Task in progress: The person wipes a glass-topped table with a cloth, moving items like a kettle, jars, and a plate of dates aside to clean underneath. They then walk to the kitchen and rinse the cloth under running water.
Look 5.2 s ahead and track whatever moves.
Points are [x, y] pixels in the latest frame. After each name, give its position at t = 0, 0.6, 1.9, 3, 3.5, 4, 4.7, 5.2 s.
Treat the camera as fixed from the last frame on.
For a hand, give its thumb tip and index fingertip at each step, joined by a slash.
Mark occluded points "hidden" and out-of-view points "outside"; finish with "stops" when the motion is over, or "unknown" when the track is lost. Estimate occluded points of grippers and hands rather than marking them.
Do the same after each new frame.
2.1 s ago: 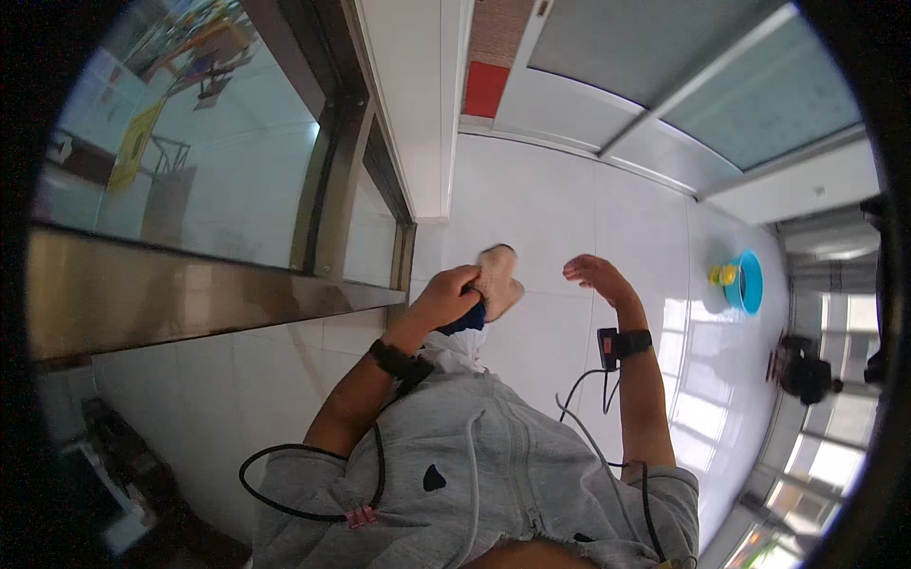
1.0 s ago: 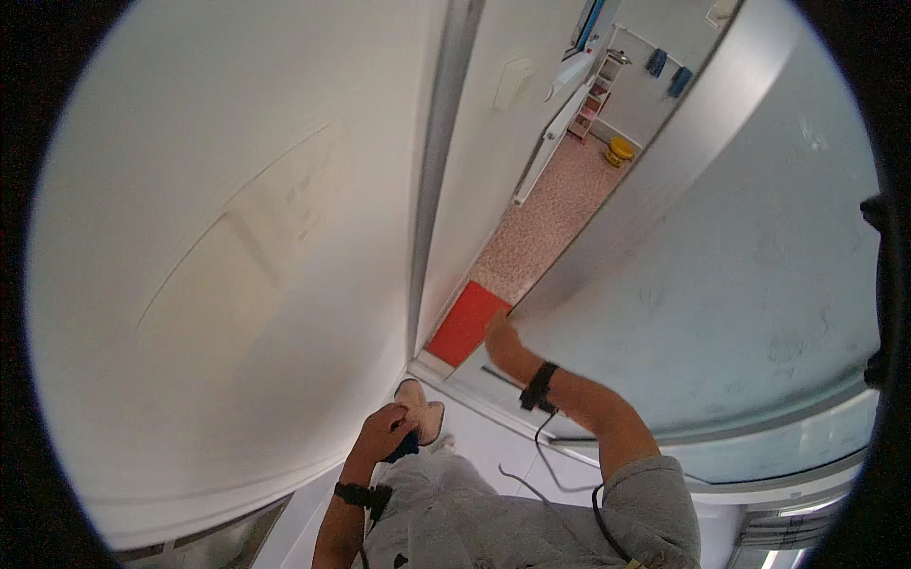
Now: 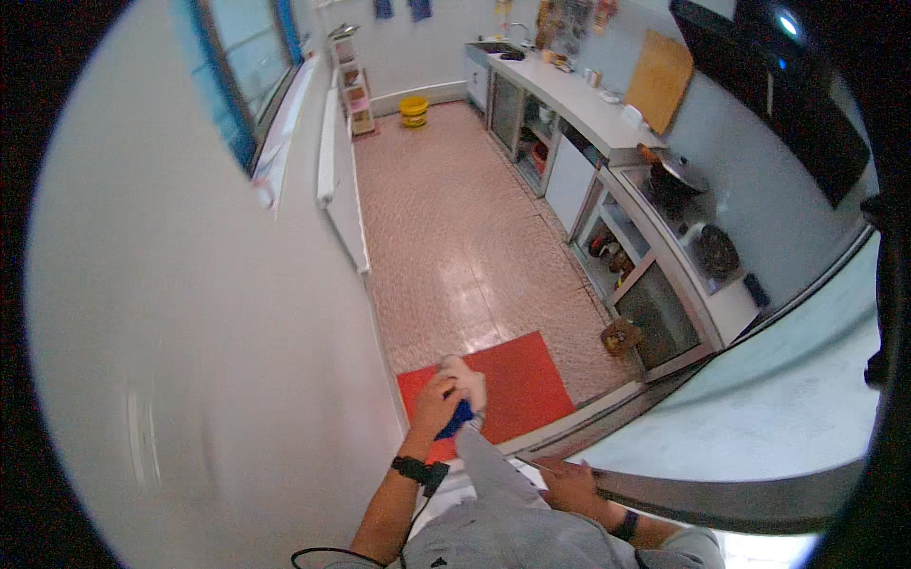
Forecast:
beige cloth with gray trim: [464, 381] [462, 217] [464, 74] [494, 42] [503, 46] [503, 45] [502, 53] [503, 56]
blue cloth: [455, 418] [449, 252] [448, 85] [476, 45] [493, 66] stops
frosted glass sliding door: [754, 420] [722, 361] hidden hidden [515, 9] [515, 9] hidden hidden
left hand: [462, 392]/[457, 381] [449, 224]/[451, 216] [455, 79]/[457, 81] [476, 41]/[481, 44] [491, 64]/[493, 66] [498, 53]/[501, 58] stops
right hand: [539, 493]/[543, 473] [562, 428]/[570, 425] [464, 63]/[464, 68] [497, 39]/[498, 43] [508, 43]/[509, 47] [505, 42]/[506, 46] [531, 51]/[528, 53] [533, 52]/[531, 54]

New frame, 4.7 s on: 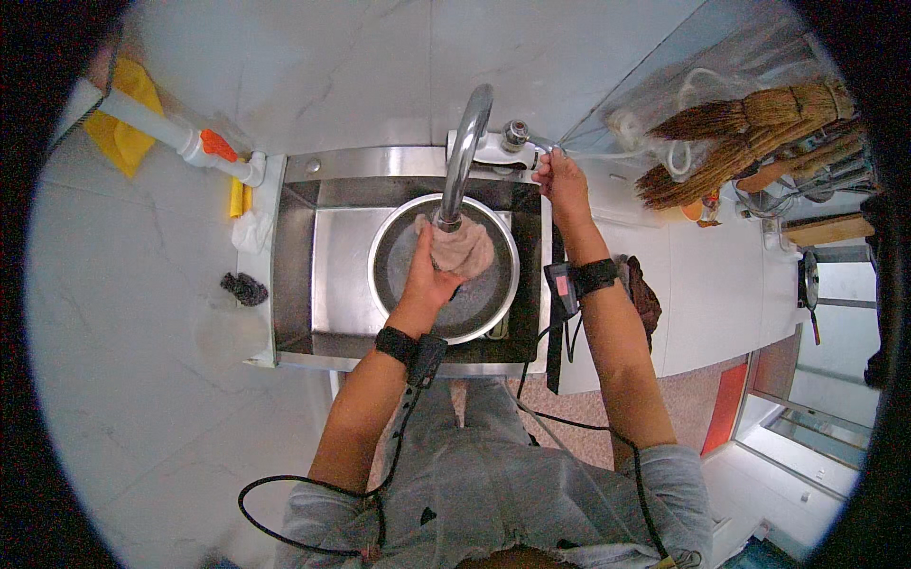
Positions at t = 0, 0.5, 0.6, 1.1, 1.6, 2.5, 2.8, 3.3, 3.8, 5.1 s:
left hand: [422, 223]/[452, 221] [424, 223]/[452, 223] [423, 224]/[453, 221] [424, 225]/[457, 223] [424, 226]/[457, 224] [419, 235]/[448, 230] [414, 243]/[440, 234] [417, 252]/[441, 246] [407, 252]/[435, 241] [454, 244]/[457, 229]
right hand: [556, 149]/[539, 161] [565, 148]/[551, 158] [567, 148]/[552, 159] [570, 148]/[556, 160] [572, 146]/[557, 157] [501, 222]/[494, 226] [480, 251]/[468, 252] [487, 248]/[475, 240] [477, 243]/[457, 236] [455, 239]/[439, 236]

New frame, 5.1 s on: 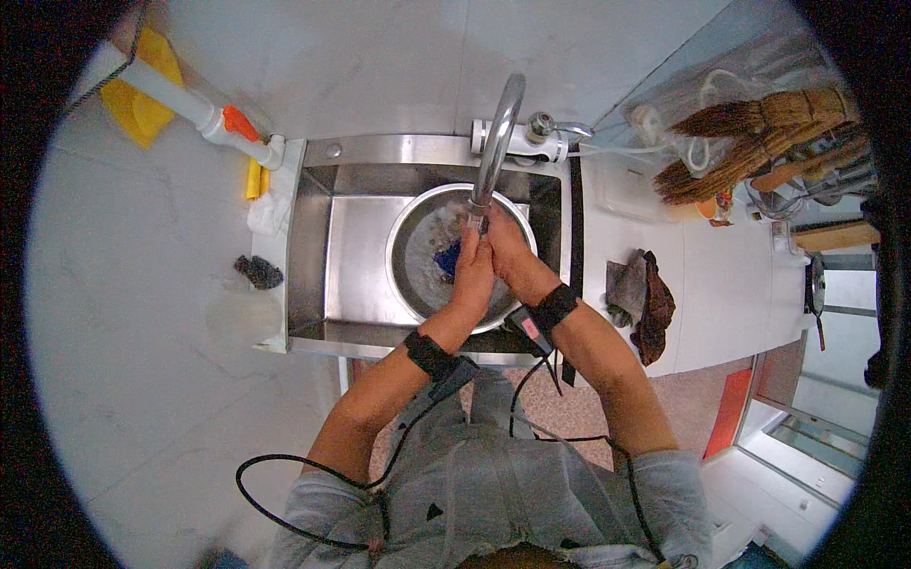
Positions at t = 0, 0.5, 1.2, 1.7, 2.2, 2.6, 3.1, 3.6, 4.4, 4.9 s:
beige cloth with gray trim: [477, 228] [469, 231] [469, 240] [477, 223] [459, 214] [465, 241] [469, 235] [470, 242] [477, 227] [481, 235]
left hand: [468, 222]/[471, 209] [445, 214]/[458, 201] [455, 214]/[475, 215] [467, 214]/[476, 213] [456, 206]/[471, 206] [447, 217]/[468, 213] [466, 229]/[466, 222] [453, 217]/[477, 210] [459, 222]/[470, 217] [451, 207]/[477, 207]
right hand: [469, 217]/[453, 215] [465, 219]/[451, 216] [469, 212]/[458, 215] [472, 209]/[457, 217] [459, 212]/[448, 219] [478, 206]/[460, 211] [478, 204]/[466, 206] [479, 208]/[454, 219] [467, 218]/[458, 217] [487, 198]/[464, 205]

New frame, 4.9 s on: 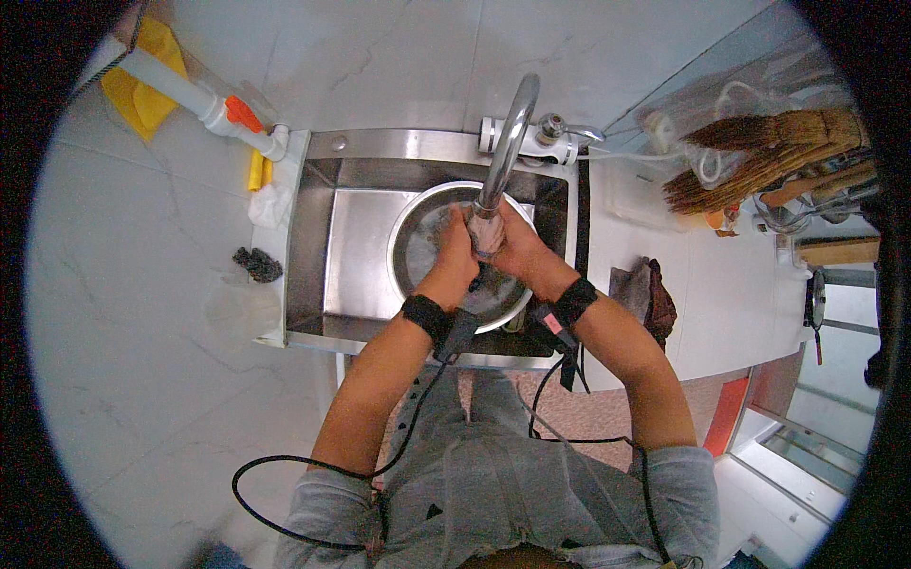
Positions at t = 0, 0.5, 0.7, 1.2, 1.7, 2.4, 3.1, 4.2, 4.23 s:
beige cloth with gray trim: [485, 235] [488, 230] [471, 222] [462, 230] [480, 231] [485, 229] [475, 223] [463, 231] [463, 228]
left hand: [457, 206]/[482, 206] [466, 192]/[488, 193] [461, 215]/[467, 211] [424, 221]/[440, 215] [478, 232]/[474, 211] [476, 233]/[474, 220] [459, 209]/[478, 205] [460, 220]/[472, 215] [457, 219]/[469, 213]
right hand: [493, 198]/[470, 204] [500, 191]/[477, 196] [474, 200]/[464, 205] [494, 214]/[484, 210] [479, 217]/[485, 213] [473, 204]/[466, 211] [468, 222]/[455, 223] [470, 207]/[452, 220] [468, 208]/[451, 219]

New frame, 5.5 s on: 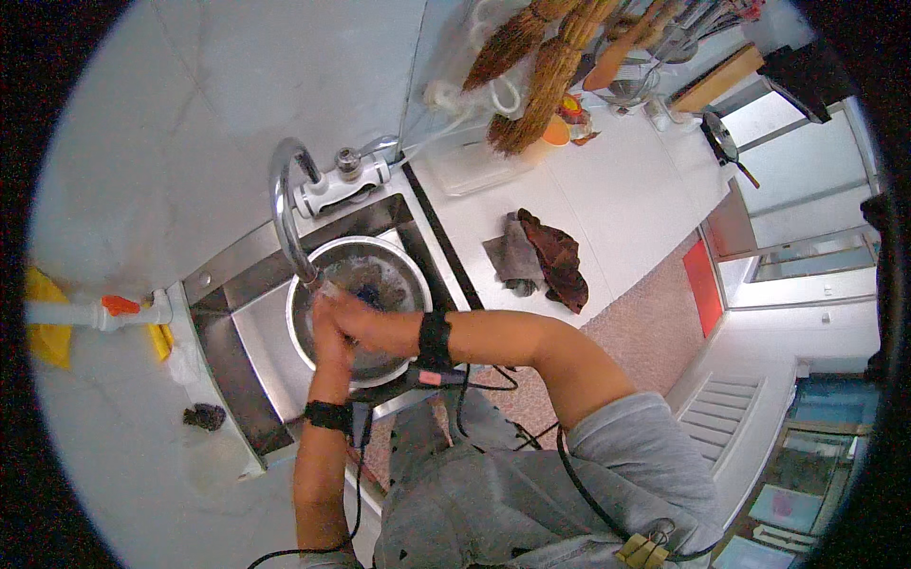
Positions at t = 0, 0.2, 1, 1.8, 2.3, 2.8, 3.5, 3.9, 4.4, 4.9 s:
beige cloth with gray trim: [327, 294] [343, 290] [345, 290] [345, 283] [344, 286] [328, 291] [344, 287] [348, 285] [358, 291] [354, 292]
left hand: [324, 296]/[335, 285] [348, 302]/[351, 288] [343, 295]/[339, 283] [341, 294]/[323, 276] [329, 302]/[318, 290] [310, 298]/[311, 289] [335, 297]/[342, 285] [340, 297]/[346, 284] [346, 298]/[352, 286] [333, 306]/[342, 293]
right hand: [325, 288]/[318, 292] [341, 251]/[340, 257] [343, 262]/[337, 273] [338, 266]/[324, 275] [336, 248]/[326, 269] [350, 259]/[342, 259] [335, 292]/[333, 285] [338, 287]/[335, 286] [340, 281]/[339, 277] [361, 253]/[352, 263]

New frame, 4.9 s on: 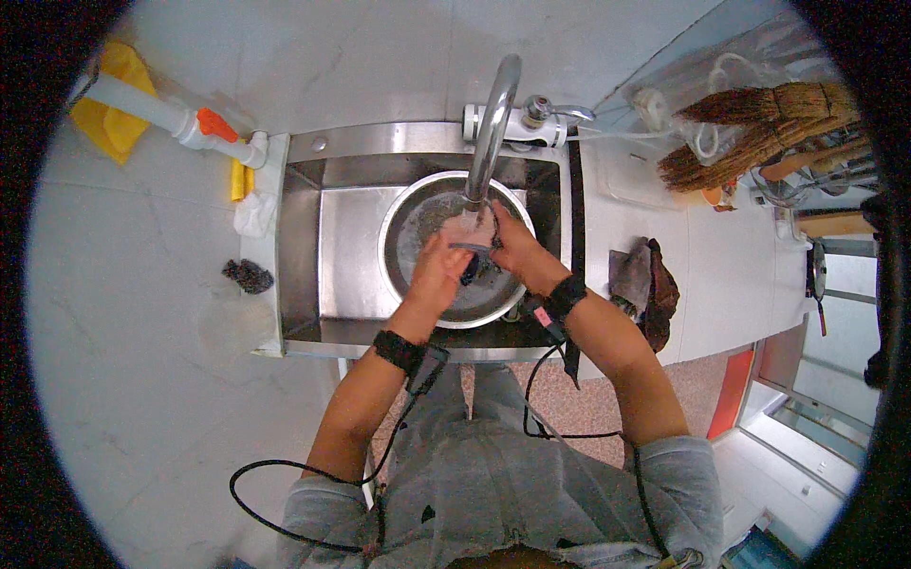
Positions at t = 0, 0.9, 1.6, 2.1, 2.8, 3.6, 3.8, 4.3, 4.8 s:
beige cloth with gray trim: [470, 230] [462, 234] [466, 228] [473, 239] [475, 243] [461, 242] [462, 237] [460, 227] [451, 218]
left hand: [446, 233]/[458, 225] [430, 216]/[444, 214] [458, 228]/[464, 222] [446, 223]/[461, 221] [460, 222]/[478, 222] [436, 222]/[446, 214] [436, 223]/[442, 213] [423, 207]/[422, 212] [412, 197]/[410, 190]
right hand: [494, 198]/[479, 202] [480, 214]/[475, 215] [457, 227]/[470, 226] [487, 202]/[477, 206] [460, 214]/[470, 216] [500, 222]/[492, 231] [506, 217]/[498, 216] [493, 199]/[486, 197] [503, 184]/[502, 190]

